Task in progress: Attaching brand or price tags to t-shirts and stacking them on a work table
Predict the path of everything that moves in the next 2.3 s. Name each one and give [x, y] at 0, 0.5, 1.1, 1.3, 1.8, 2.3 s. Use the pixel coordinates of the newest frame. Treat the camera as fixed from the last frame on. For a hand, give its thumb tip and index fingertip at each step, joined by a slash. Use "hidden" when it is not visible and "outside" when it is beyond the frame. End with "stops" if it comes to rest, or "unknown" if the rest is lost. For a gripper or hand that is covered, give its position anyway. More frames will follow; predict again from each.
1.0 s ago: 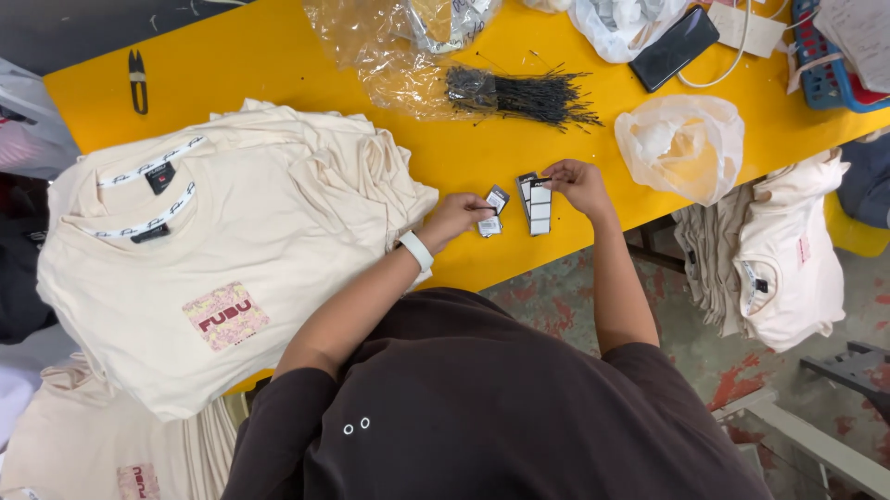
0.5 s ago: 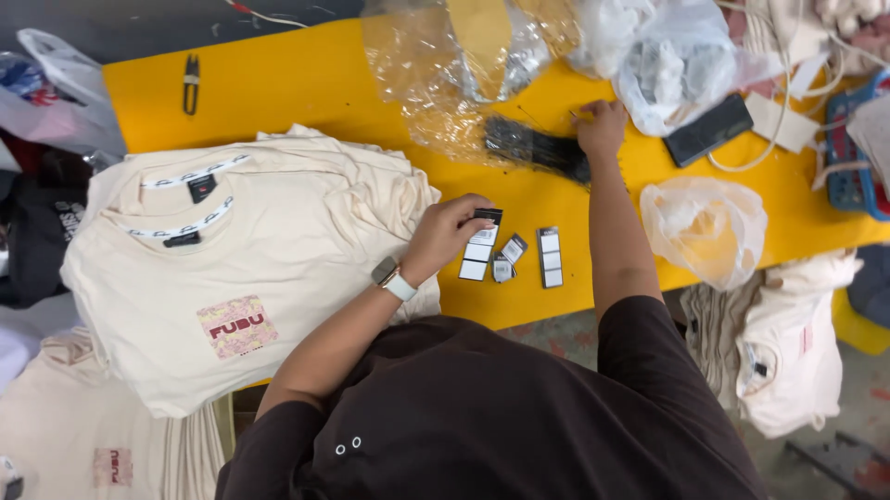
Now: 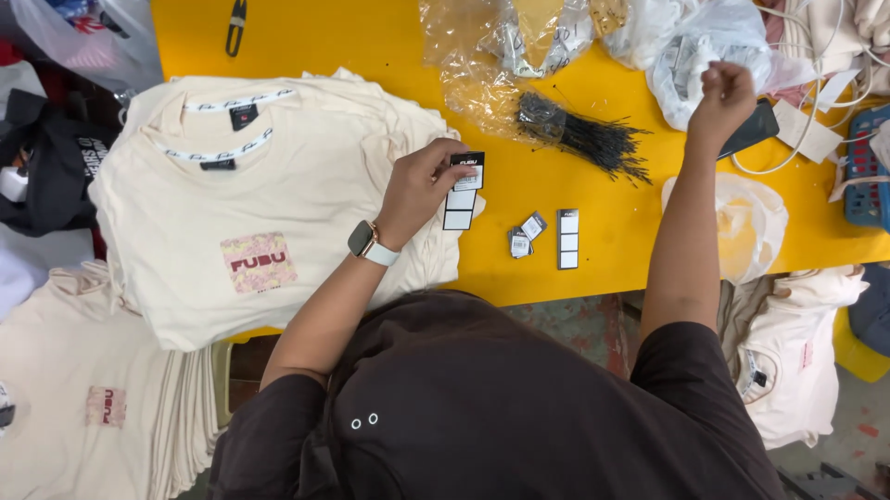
black and white FUBU hang tag: [462, 192] [395, 244] [263, 283] [236, 281] [181, 277] [238, 262]
small white price tag: [469, 178] [399, 229] hidden hidden hidden [251, 246]
thin black tag string: hidden [428, 223] [284, 255] [283, 242] [280, 217] [278, 197]
left hand: [470, 171]/[465, 154] [399, 221]/[384, 206] [271, 262]/[255, 254] [258, 266]/[246, 264] [255, 273]/[262, 277] [212, 204]/[205, 189]
right hand: [716, 71]/[713, 65] [424, 223]/[418, 219] [284, 255]/[282, 257] [267, 253]/[263, 254] [274, 256]/[263, 252] [278, 155]/[273, 147]

